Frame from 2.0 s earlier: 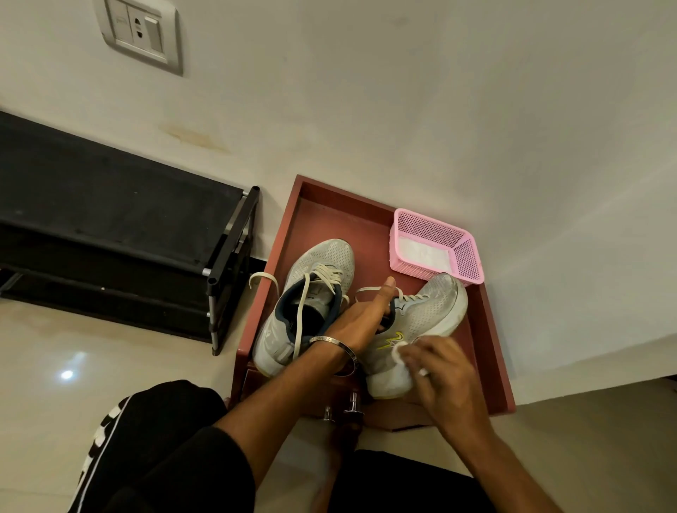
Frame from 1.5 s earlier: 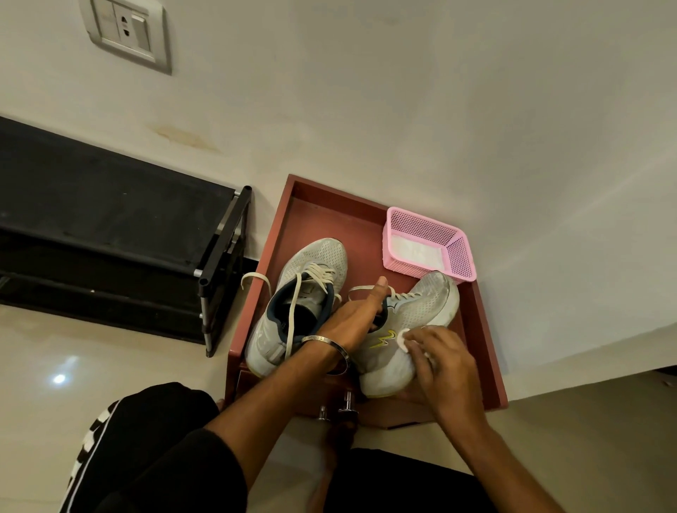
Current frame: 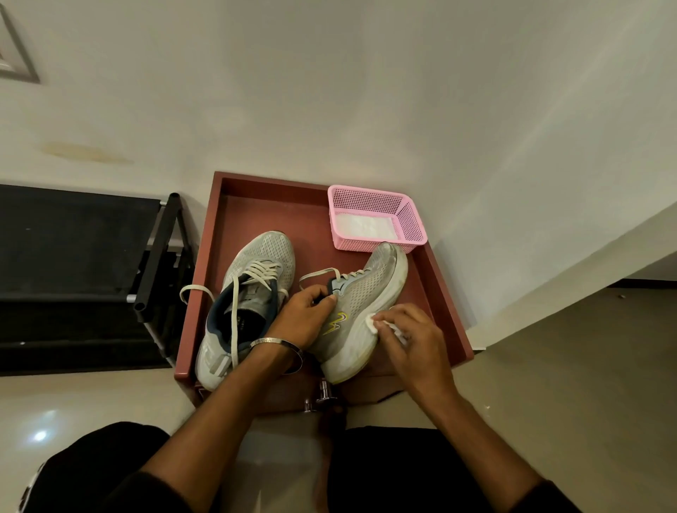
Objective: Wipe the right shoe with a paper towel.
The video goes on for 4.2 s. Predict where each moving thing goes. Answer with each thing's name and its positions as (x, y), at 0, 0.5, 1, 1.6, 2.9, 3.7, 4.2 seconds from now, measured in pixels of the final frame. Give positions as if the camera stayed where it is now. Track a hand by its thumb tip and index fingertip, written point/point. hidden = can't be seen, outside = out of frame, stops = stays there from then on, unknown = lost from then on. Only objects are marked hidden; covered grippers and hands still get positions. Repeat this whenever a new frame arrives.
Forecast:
grey sneaker with yellow logo: (355, 310) (352, 311) (356, 301) (359, 302) (362, 311) (358, 312) (361, 322)
wadded white paper towel: (378, 324) (374, 295) (346, 311) (351, 317) (378, 288) (351, 308) (389, 299)
left hand: (334, 294)/(334, 310) (332, 296)/(335, 308) (336, 305)/(350, 296) (341, 305)/(353, 298) (349, 308)/(359, 298) (346, 307)/(357, 298) (358, 295)/(362, 306)
right hand: (379, 324)/(374, 319) (371, 298)/(367, 293) (351, 308)/(347, 303) (357, 312)/(352, 307) (372, 290)/(369, 284) (363, 298)/(359, 294) (388, 295)/(389, 289)

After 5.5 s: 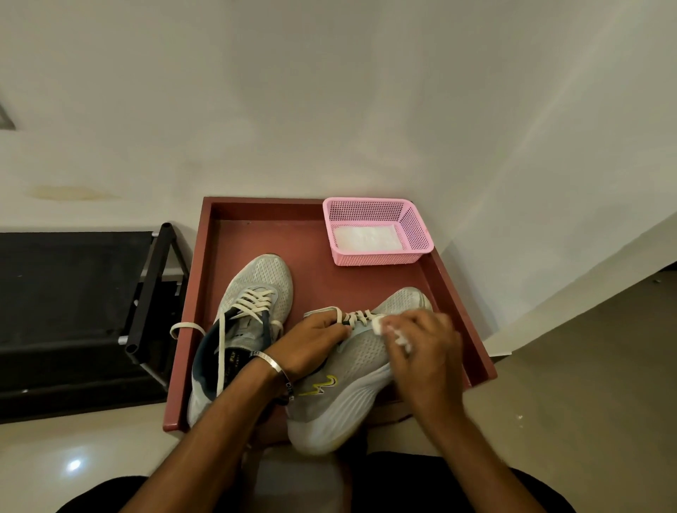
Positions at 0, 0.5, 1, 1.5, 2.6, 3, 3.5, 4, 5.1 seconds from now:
wadded white paper towel: (386, 329) (384, 341) (366, 358) (390, 332) (384, 341) (362, 349) (370, 332) (401, 318) (386, 338)
left hand: (357, 327)/(346, 342) (350, 328)/(344, 341) (341, 324)/(337, 335) (339, 321)/(335, 332) (351, 327)/(347, 344) (342, 314)/(343, 340) (347, 313)/(338, 343) (350, 316)/(336, 341) (365, 333)/(359, 335)
right hand: (395, 326)/(391, 319) (386, 340)/(381, 332) (384, 347)/(379, 337) (390, 333)/(386, 325) (371, 340)/(368, 333) (355, 346)/(347, 341) (384, 332)/(368, 329) (415, 326)/(404, 317) (382, 343)/(378, 333)

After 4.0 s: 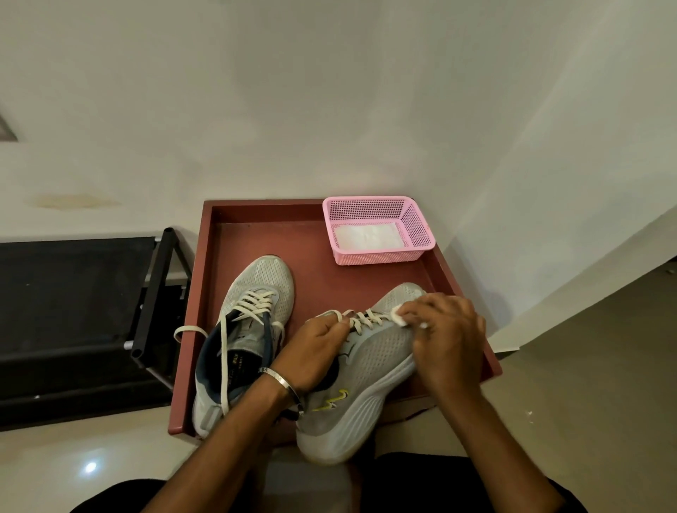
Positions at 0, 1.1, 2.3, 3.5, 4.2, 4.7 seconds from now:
grey sneaker with yellow logo: (361, 366) (355, 365) (350, 360) (348, 347) (349, 343) (351, 349)
wadded white paper towel: (402, 315) (387, 336) (374, 330) (321, 393) (331, 387) (302, 433)
left hand: (350, 314)/(337, 340) (366, 331)/(360, 333) (349, 318)/(343, 335) (340, 316)/(333, 334) stops
right hand: (416, 323)/(405, 314) (384, 341)/(380, 331) (376, 325)/(372, 321) (323, 391)/(318, 389) (351, 369)/(339, 372) (314, 405)/(309, 423)

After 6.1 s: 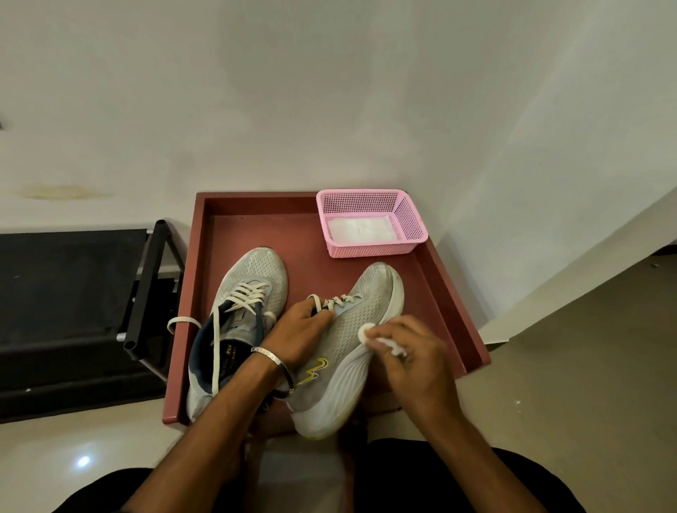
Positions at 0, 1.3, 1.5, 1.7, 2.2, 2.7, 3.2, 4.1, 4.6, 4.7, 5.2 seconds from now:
grey sneaker with yellow logo: (341, 347) (348, 350) (347, 350) (353, 350) (355, 344) (353, 341) (345, 339) (359, 353) (362, 354) (360, 354) (350, 354)
wadded white paper towel: (374, 337) (405, 298) (373, 330) (413, 301) (395, 322) (402, 299) (363, 336) (405, 306) (407, 297) (404, 297) (406, 303)
left hand: (337, 308)/(329, 322) (346, 311)/(341, 324) (350, 311)/(345, 322) (356, 317)/(349, 325) (355, 316)/(351, 324) (347, 310)/(344, 327) (343, 300)/(333, 328) (377, 340)/(373, 355) (373, 347)/(368, 354) (371, 345)/(365, 352) (368, 342)/(363, 347)
right hand: (371, 341)/(370, 334) (396, 306)/(394, 299) (381, 319)/(379, 313) (397, 308)/(396, 300) (386, 320)/(384, 315) (389, 304)/(389, 297) (349, 333)/(345, 326) (408, 303)/(405, 292) (409, 301)/(407, 290) (394, 307)/(390, 296) (403, 309)/(402, 297)

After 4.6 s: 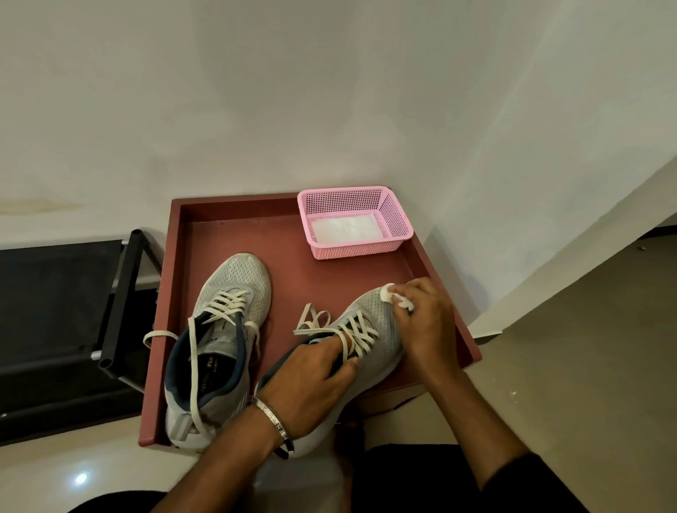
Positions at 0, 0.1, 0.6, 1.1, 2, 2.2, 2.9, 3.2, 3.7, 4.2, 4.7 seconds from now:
grey sneaker with yellow logo: (347, 360) (344, 359) (335, 360) (336, 360) (333, 358) (333, 355) (334, 357) (335, 354) (331, 352) (329, 347) (323, 343)
wadded white paper towel: (394, 296) (389, 297) (393, 303) (379, 321) (379, 313) (380, 306) (382, 292) (401, 288) (390, 298) (389, 310) (373, 332)
left hand: (358, 352)/(353, 359) (356, 349)/(350, 357) (352, 347)/(348, 351) (351, 348)/(344, 357) (354, 352)/(344, 361) (363, 364)/(359, 360) (379, 381)/(382, 348) (378, 381)/(380, 353) (372, 368)/(374, 350) (353, 348)/(340, 360) (338, 330)/(329, 348)
right hand: (396, 300)/(393, 289) (380, 308)/(376, 296) (389, 309)/(388, 296) (385, 317)/(382, 304) (381, 317)/(378, 301) (382, 308)/(379, 293) (392, 294)/(387, 284) (399, 294)/(392, 284) (394, 302)/(387, 292) (387, 315)/(381, 304) (368, 340)/(364, 332)

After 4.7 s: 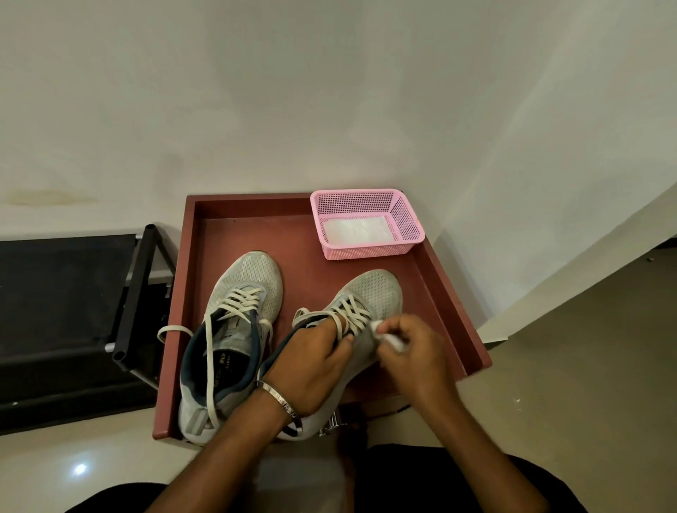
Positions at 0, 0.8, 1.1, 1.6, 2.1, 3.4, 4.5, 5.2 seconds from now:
grey sneaker with yellow logo: (336, 344) (334, 342) (331, 336) (335, 335) (329, 331) (329, 328) (335, 331) (349, 341)
wadded white paper towel: (385, 334) (361, 344) (349, 354) (368, 312) (318, 372) (334, 349) (398, 295) (386, 306)
left hand: (351, 331)/(343, 349) (339, 319)/(332, 335) (334, 308)/(326, 329) (326, 299)/(324, 308) (319, 295)/(323, 307) (318, 298)/(320, 309) (331, 307)/(319, 330) (373, 335)/(353, 347)
right hand: (379, 342)/(376, 334) (362, 340)/(357, 331) (346, 358)/(339, 352) (363, 328)/(356, 318) (323, 375)/(312, 369) (340, 351)/(331, 344) (397, 302)/(394, 290) (387, 311)/(381, 303)

